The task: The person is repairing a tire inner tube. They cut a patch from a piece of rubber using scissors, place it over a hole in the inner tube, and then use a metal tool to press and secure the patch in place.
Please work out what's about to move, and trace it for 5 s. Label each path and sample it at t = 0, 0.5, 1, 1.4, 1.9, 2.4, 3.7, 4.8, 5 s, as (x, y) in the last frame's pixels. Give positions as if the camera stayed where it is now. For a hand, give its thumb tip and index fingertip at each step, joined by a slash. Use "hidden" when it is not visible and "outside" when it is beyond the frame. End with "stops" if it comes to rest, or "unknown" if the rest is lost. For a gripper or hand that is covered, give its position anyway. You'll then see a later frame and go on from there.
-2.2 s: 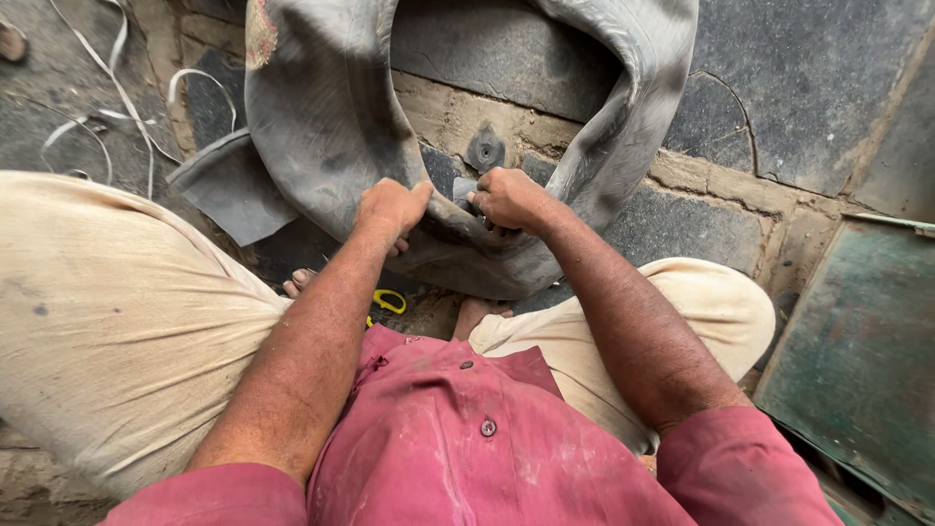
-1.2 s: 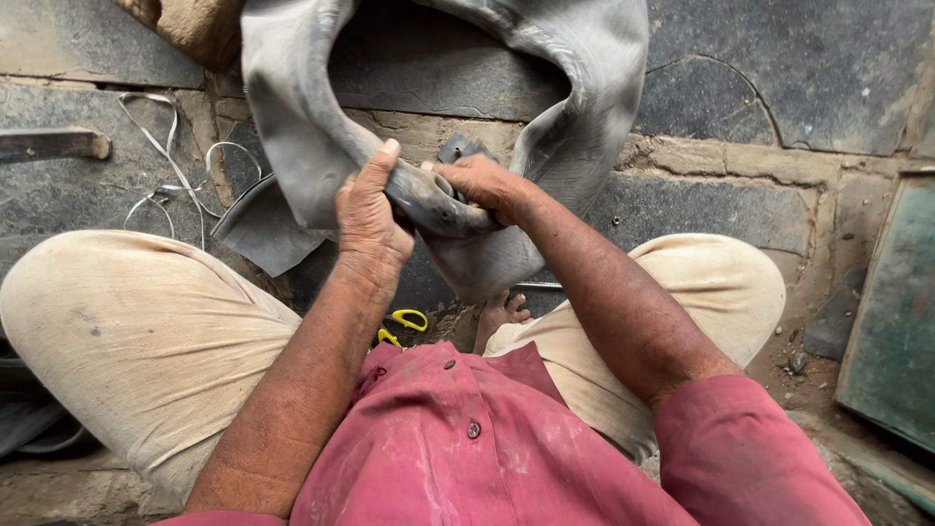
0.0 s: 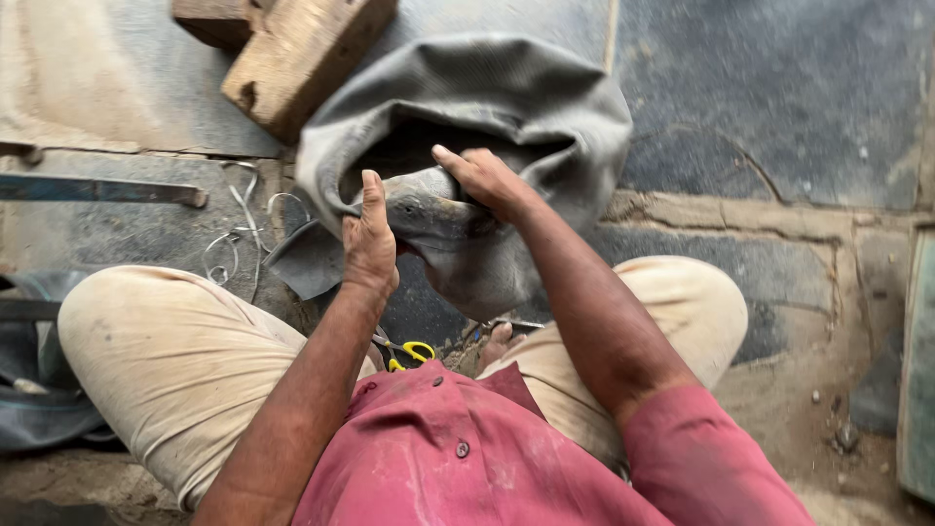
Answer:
large gray rubber inner tube: (465, 164) (429, 178) (402, 175) (398, 181) (401, 107) (357, 174) (323, 239) (339, 216) (346, 218)
square rubber patch with brass valve: (453, 183) (453, 183) (436, 200) (457, 196) (414, 88) (366, 136) hidden (365, 237) (374, 241)
left hand: (367, 177)/(392, 175) (365, 201)/(380, 223) (380, 214)/(404, 252) (363, 209)/(394, 245) (244, 22)/(301, 12) (201, 224)/(235, 220) (348, 340)/(360, 298) (350, 325)/(345, 266) (359, 311)/(349, 268)
right hand: (440, 153)/(452, 184) (451, 285)/(457, 283) (463, 213)/(457, 185) (474, 205)/(476, 199) (446, 66)/(444, 57) (411, 134)/(413, 130) (352, 220)/(377, 190) (393, 313)/(405, 258) (397, 316)/(406, 264)

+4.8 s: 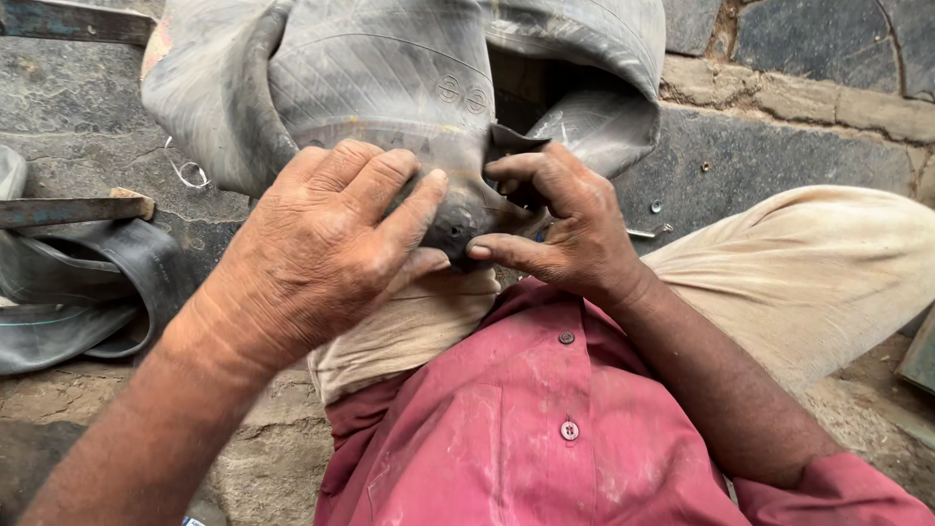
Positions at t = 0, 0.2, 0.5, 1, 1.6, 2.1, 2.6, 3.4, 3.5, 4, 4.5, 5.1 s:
large gray rubber inner tube: (402, 95) (407, 100) (418, 99) (392, 98) (374, 111) (386, 117) (386, 108) (365, 109) (361, 109) (371, 109) (378, 105) (404, 81)
square rubber patch with brass valve: (511, 143) (511, 152) (509, 159) (572, 120) (561, 175) (477, 227) (513, 204) (480, 211) (477, 220) (455, 223) (423, 214) (409, 181)
left hand: (435, 272)/(437, 184) (441, 250)/(435, 185) (458, 234)/(427, 192) (458, 245)/(429, 187) (409, 281)/(410, 268) (402, 231)/(429, 259) (428, 266)/(421, 181) (440, 237)/(418, 209) (441, 247)/(413, 215) (423, 270)/(418, 266) (405, 212)/(396, 251) (407, 206)/(394, 236)
right hand: (477, 251)/(500, 173) (477, 255)/(494, 181) (485, 244)/(493, 188) (581, 161)/(584, 140) (583, 187)/(573, 154) (503, 232)/(492, 208) (541, 206)/(528, 187) (503, 211)/(491, 196) (499, 217)/(488, 206) (474, 222)/(466, 205) (430, 210)/(434, 189) (426, 177)/(426, 155)

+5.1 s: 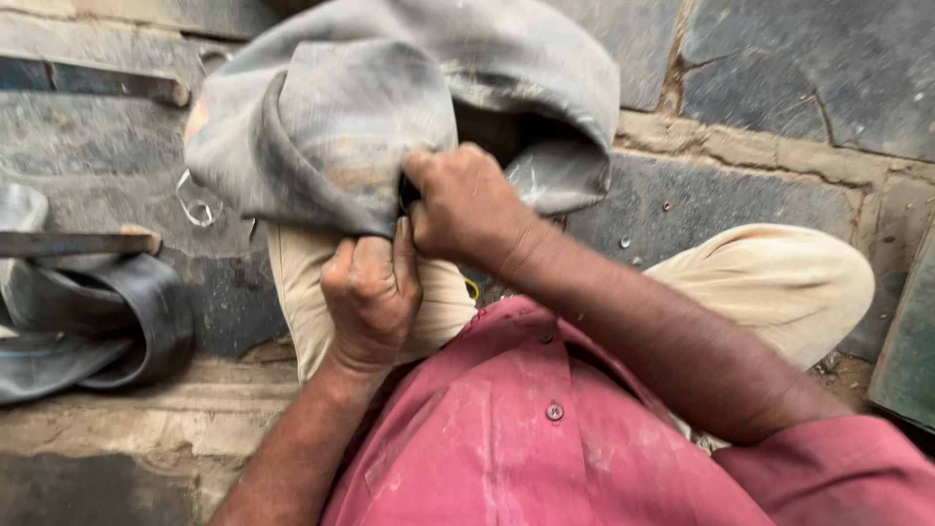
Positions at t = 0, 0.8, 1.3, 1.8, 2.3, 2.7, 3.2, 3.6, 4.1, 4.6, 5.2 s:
large gray rubber inner tube: (402, 110) (422, 96) (432, 91) (436, 124) (448, 115) (414, 113) (422, 120) (412, 110) (422, 102) (418, 103) (427, 129)
square rubber patch with brass valve: (406, 197) (391, 202) (393, 183) (388, 187) (401, 199) (424, 190) (430, 192) (408, 181) (427, 184) (426, 176) (424, 165)
left hand: (404, 219)/(393, 247) (396, 216)/(386, 241) (388, 211)/(384, 242) (387, 179)/(382, 195) (396, 193)/(396, 220) (410, 200)/(404, 244) (433, 214)/(410, 227) (417, 208)/(406, 217) (433, 222)/(424, 228) (424, 214)/(420, 214) (388, 175)/(397, 151)
right hand: (421, 194)/(422, 175) (418, 205)/(425, 180) (396, 193)/(416, 193) (388, 190)/(392, 175) (406, 210)/(410, 194) (419, 192)/(438, 196) (434, 200)/(454, 191) (415, 187)/(439, 187) (432, 188)/(455, 183) (450, 197)/(462, 161) (473, 181)/(450, 164)

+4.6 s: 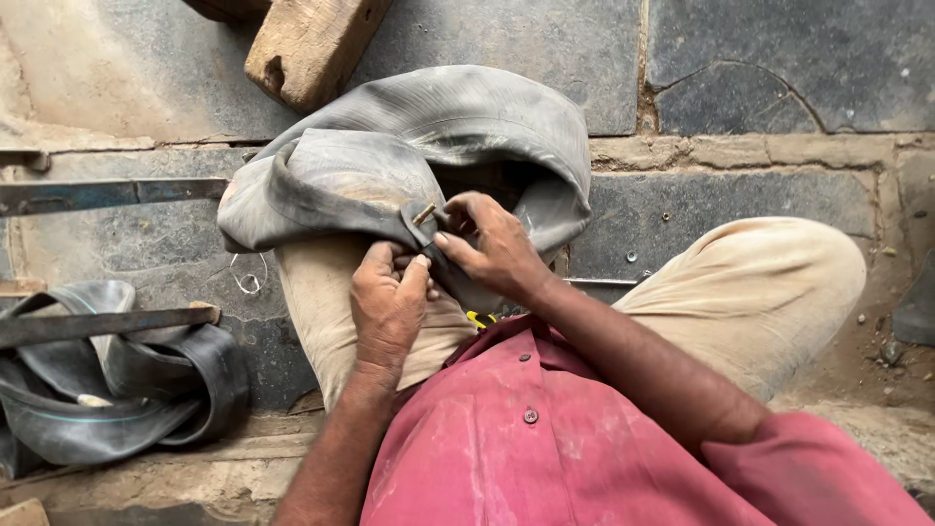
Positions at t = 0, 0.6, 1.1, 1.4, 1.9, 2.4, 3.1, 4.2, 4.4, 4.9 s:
large gray rubber inner tube: (409, 168) (418, 186) (417, 189) (414, 183) (385, 187) (383, 192) (398, 185) (424, 168) (449, 158) (455, 180)
square rubber patch with brass valve: (421, 222) (417, 212) (419, 219) (417, 238) (408, 257) (411, 250) (417, 250) (425, 233) (411, 233) (437, 248)
left hand: (422, 253)/(421, 254) (383, 222)/(391, 204) (379, 239)/(365, 269) (379, 263)/(370, 302) (367, 301)/(373, 314) (390, 250)/(399, 297) (395, 295)/(376, 246) (417, 238)/(409, 241) (429, 242)/(424, 234) (443, 246)/(439, 230)
right hand: (442, 236)/(449, 206) (458, 219)/(439, 209) (459, 185)/(454, 173) (430, 195)/(458, 206) (428, 190)/(429, 178) (413, 260)/(431, 251) (423, 255)/(433, 239) (420, 238)/(428, 224) (454, 164)/(466, 151) (682, 199)/(698, 171)

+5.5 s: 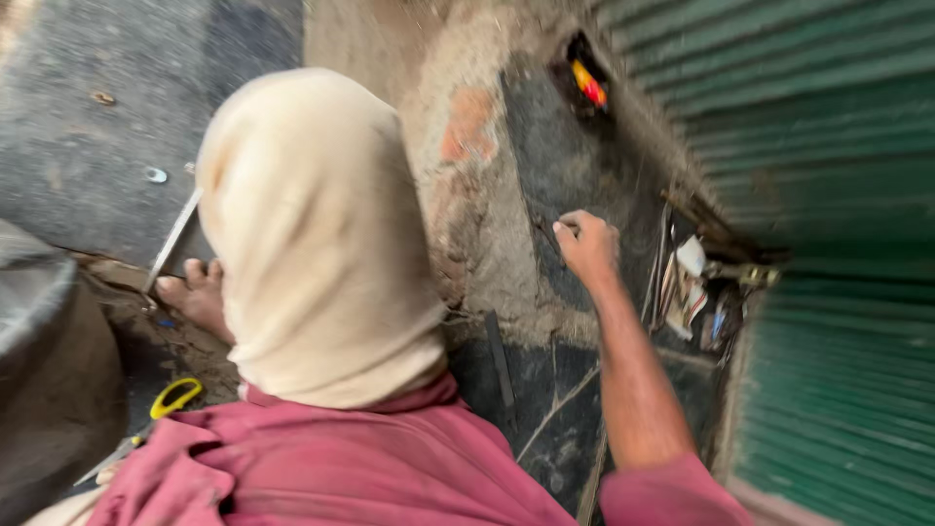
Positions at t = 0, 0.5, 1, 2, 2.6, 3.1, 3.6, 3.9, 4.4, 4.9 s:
large gray rubber inner tube: (44, 365) (76, 395) outside outside outside outside outside outside outside outside
flat metal file: (500, 359) (500, 359) (542, 361) (489, 284) (182, 405) outside outside outside outside outside
left hand: (378, 276)/(360, 251) (364, 276)/(343, 246) outside outside outside outside outside outside outside outside
right hand: (558, 226)/(565, 220) (506, 320)/(520, 312) (526, 347)/(541, 319) (532, 241)/(517, 231) (283, 391)/(279, 353) outside outside outside outside outside

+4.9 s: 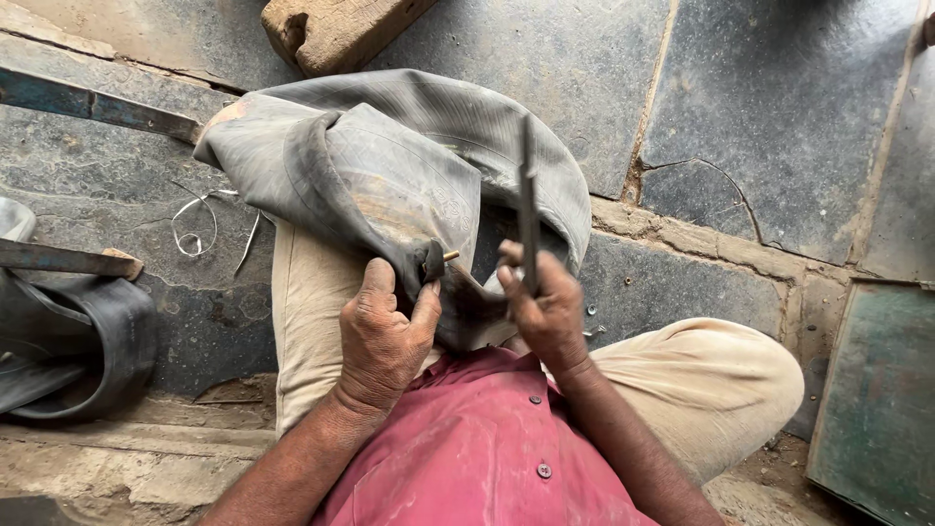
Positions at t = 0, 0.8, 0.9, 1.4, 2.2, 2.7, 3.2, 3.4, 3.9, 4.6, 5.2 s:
large gray rubber inner tube: (402, 187) (394, 179) (391, 173) (389, 179) (401, 188) (405, 189) (399, 187) (388, 191) (381, 193) (377, 188) (376, 184)
flat metal file: (527, 212) (404, 179) (398, 166) (406, 218) (413, 217) (493, 166) (485, 205) (484, 213) (490, 218) (524, 297) (513, 292)
left hand: (434, 285)/(401, 288) (413, 271)/(403, 284) (414, 271)/(398, 288) (415, 275)/(401, 285) (422, 272)/(409, 280) (415, 250)/(409, 284) (398, 272)/(412, 257) (422, 277)/(414, 259) (439, 283)/(402, 256) (430, 280)/(393, 280) (429, 283)/(397, 281)
right hand: (498, 274)/(498, 253) (431, 273)/(438, 261) (432, 268)/(443, 254) (433, 270)/(445, 261) (439, 262)/(455, 254) (474, 244)/(468, 241) (473, 282)/(466, 264) (472, 288)/(467, 263) (476, 289)/(469, 268) (574, 335)/(557, 287) (578, 322)/(544, 281)

